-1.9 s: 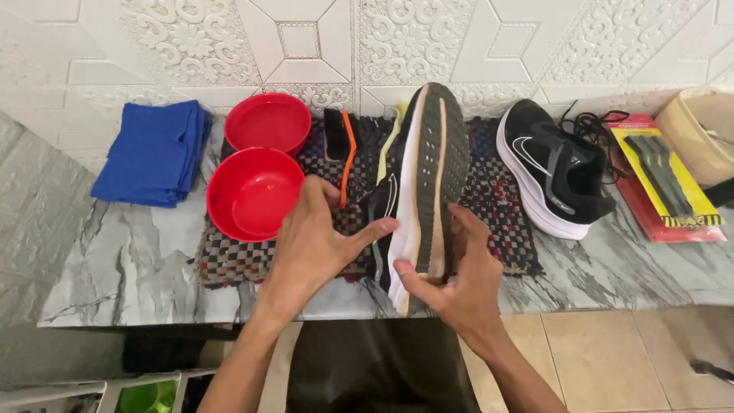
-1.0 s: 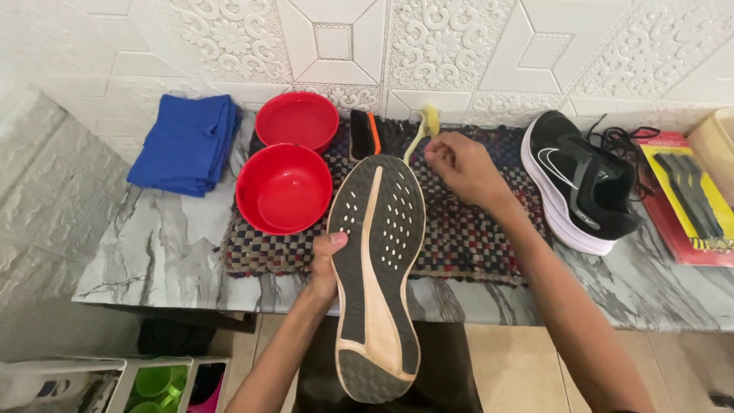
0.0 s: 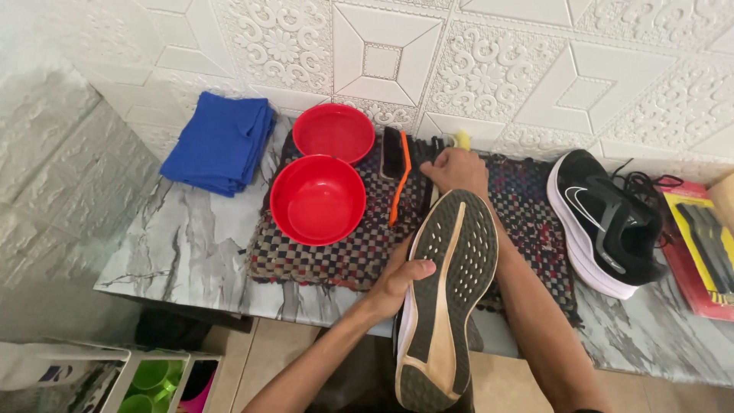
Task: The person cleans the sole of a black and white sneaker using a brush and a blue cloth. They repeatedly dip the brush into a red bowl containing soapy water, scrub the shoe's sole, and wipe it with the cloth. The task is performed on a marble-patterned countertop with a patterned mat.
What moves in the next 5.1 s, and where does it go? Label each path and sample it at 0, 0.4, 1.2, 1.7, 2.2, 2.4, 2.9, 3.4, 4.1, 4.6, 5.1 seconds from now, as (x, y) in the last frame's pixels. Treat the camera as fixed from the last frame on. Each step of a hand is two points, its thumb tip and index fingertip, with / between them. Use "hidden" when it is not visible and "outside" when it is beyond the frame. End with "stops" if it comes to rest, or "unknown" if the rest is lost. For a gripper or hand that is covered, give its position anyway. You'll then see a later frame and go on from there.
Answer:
black and white sneaker: (445, 296) (447, 296) (435, 292) (434, 292) (431, 305) (429, 304) (432, 311) (435, 313) (463, 226) (454, 201) (449, 196)
small black brush: (437, 161) (451, 123) (358, 121) (347, 130) (340, 202) (339, 201) (336, 202) (343, 198) (519, 98) (552, 123) (515, 114)
left hand: (434, 274)/(449, 236) (433, 271)/(450, 238) (421, 266)/(438, 220) (419, 273)/(435, 217) (409, 295)/(431, 236) (405, 288)/(424, 236) (407, 299)/(431, 241) (413, 302)/(439, 240) (443, 215)/(458, 153) (438, 188)/(461, 142) (434, 179)/(457, 135)
right hand: (425, 167)/(435, 173) (453, 134)/(460, 103) (361, 129)/(354, 122) (360, 132)/(354, 122) (354, 202)/(339, 195) (355, 201)/(341, 194) (353, 206)/(337, 195) (364, 201)/(351, 187) (533, 111)/(523, 91) (513, 133)/(555, 124) (478, 135)/(512, 128)

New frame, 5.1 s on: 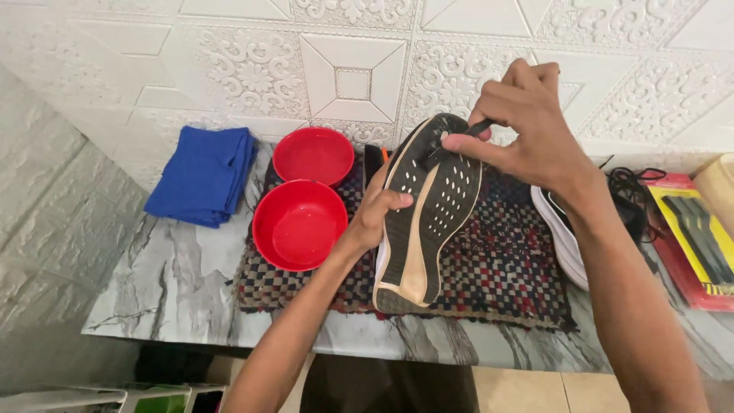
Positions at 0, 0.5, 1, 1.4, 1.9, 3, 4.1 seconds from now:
black and white sneaker: (424, 213) (424, 243) (417, 237) (423, 241) (425, 231) stops
small black brush: (479, 128) (495, 124) (473, 128) (483, 115) (487, 113) (473, 135) (487, 107)
left hand: (407, 198)/(427, 152) (410, 195)/(429, 154) (393, 198)/(413, 173) (404, 190)/(426, 187) (400, 200)/(425, 174) (393, 183)/(423, 187) (395, 184)/(437, 164)
right hand: (446, 151)/(479, 142) (464, 144)/(487, 138) (446, 147)/(465, 139) (448, 133)/(473, 130) (453, 135)/(478, 125) (441, 165)/(467, 148) (452, 119)/(482, 121)

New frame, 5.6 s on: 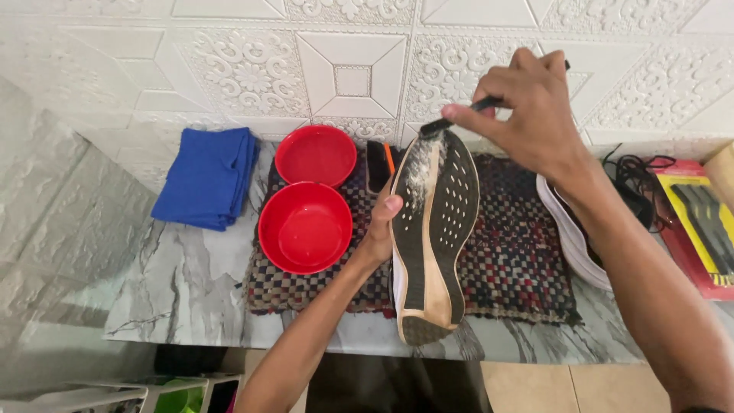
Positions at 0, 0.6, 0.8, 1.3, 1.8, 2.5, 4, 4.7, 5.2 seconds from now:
small black brush: (487, 103) (446, 167) (443, 174) (449, 186) (455, 175) (474, 127) (489, 116) (492, 104) (490, 118)
left hand: (401, 197)/(435, 160) (391, 189)/(417, 200) (391, 184)/(415, 205) (395, 180)/(438, 174) (399, 184)/(429, 197) (395, 183)/(422, 188) (399, 188)/(432, 179) (398, 186)/(430, 167) (398, 185)/(427, 163)
right hand: (447, 119)/(477, 115) (418, 204)/(446, 186) (417, 215)/(445, 190) (418, 224)/(442, 197) (423, 204)/(442, 177) (435, 151)/(477, 136) (460, 153)/(480, 131) (455, 136)/(494, 112) (452, 152)/(482, 125)

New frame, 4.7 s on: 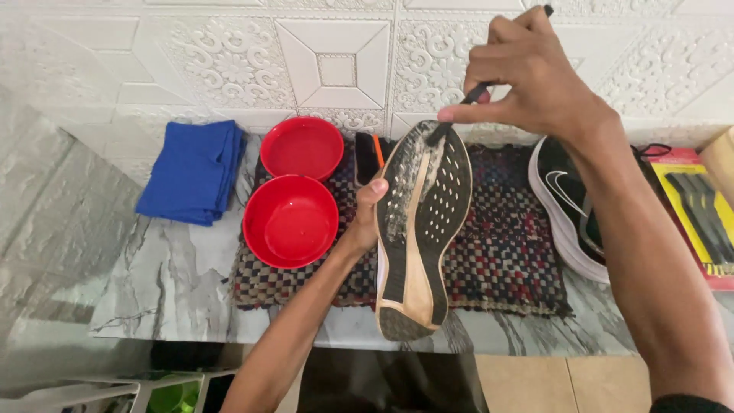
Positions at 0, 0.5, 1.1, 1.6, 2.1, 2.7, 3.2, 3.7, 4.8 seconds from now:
small black brush: (478, 91) (476, 105) (452, 146) (458, 135) (468, 112) (426, 170) (417, 183) (415, 191) (415, 181)
left hand: (385, 178)/(419, 158) (385, 177)/(416, 153) (381, 179)/(408, 159) (382, 184)/(412, 151) (384, 178)/(415, 153) (375, 172)/(391, 197) (377, 174)/(413, 186) (375, 163)/(419, 167) (384, 161)/(423, 169)
right hand: (441, 125)/(481, 99) (436, 142)/(468, 113) (407, 188)/(449, 163) (427, 162)/(457, 147) (431, 135)/(462, 122) (397, 204)/(419, 176) (382, 217)/(425, 187) (388, 221)/(419, 192) (385, 208)/(411, 180)

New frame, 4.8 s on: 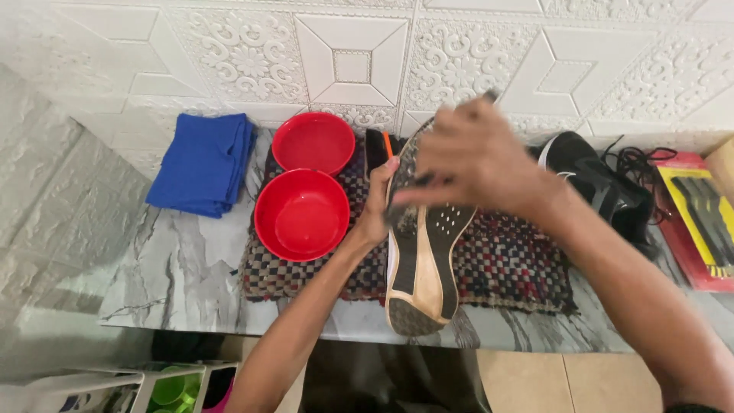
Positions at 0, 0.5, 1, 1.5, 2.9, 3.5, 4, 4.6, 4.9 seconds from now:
small black brush: (427, 178) (429, 202) (425, 210) (421, 191) (470, 122) (472, 132) (502, 121) (492, 207) (498, 214)
left hand: (393, 158)/(431, 166) (387, 161)/(428, 153) (384, 161)/(428, 182) (382, 160)/(428, 181) (390, 165)/(422, 164) (389, 165)/(417, 143) (387, 163)/(415, 140) (394, 152)/(401, 120) (380, 146)/(395, 122)
right hand: (396, 204)/(421, 177) (403, 230)/(420, 194) (396, 236)/(427, 205) (387, 215)/(414, 189) (435, 138)/(467, 129) (430, 147)/(463, 135) (503, 118)/(512, 132) (496, 191)/(498, 182) (311, 215)/(308, 193)

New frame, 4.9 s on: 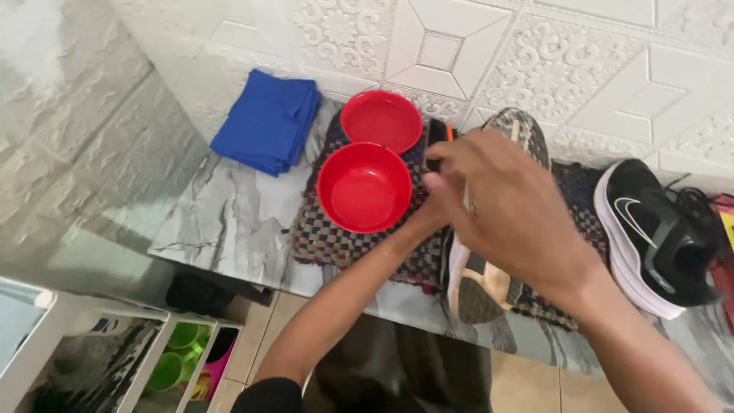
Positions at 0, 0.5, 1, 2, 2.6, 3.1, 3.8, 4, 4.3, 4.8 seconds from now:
black and white sneaker: (495, 218) (517, 195) (515, 211) (499, 228) (510, 226) (502, 230) (487, 238) (498, 234) (532, 229) (505, 232)
small black brush: (568, 233) (576, 247) stops
blue cloth: (266, 119) (285, 108) (288, 114) (366, 99) (524, 143) (504, 223) (517, 167) (504, 236) outside (501, 206)
left hand: (481, 135)/(497, 116) (496, 141)/(510, 133) (501, 143)/(520, 130) (487, 149)/(499, 128) (501, 155)/(533, 138) (483, 161)/(503, 137) (453, 158)/(478, 158) (467, 184)/(503, 200) (516, 168)/(549, 140) (488, 169)/(502, 160)
right hand: (428, 180)/(430, 159) (264, 155)/(265, 139) (267, 139)/(279, 142) outside (551, 160)/(552, 114) (585, 268)/(540, 271) (517, 207)/(509, 173) (585, 248)/(559, 265) outside (565, 262)/(549, 264)

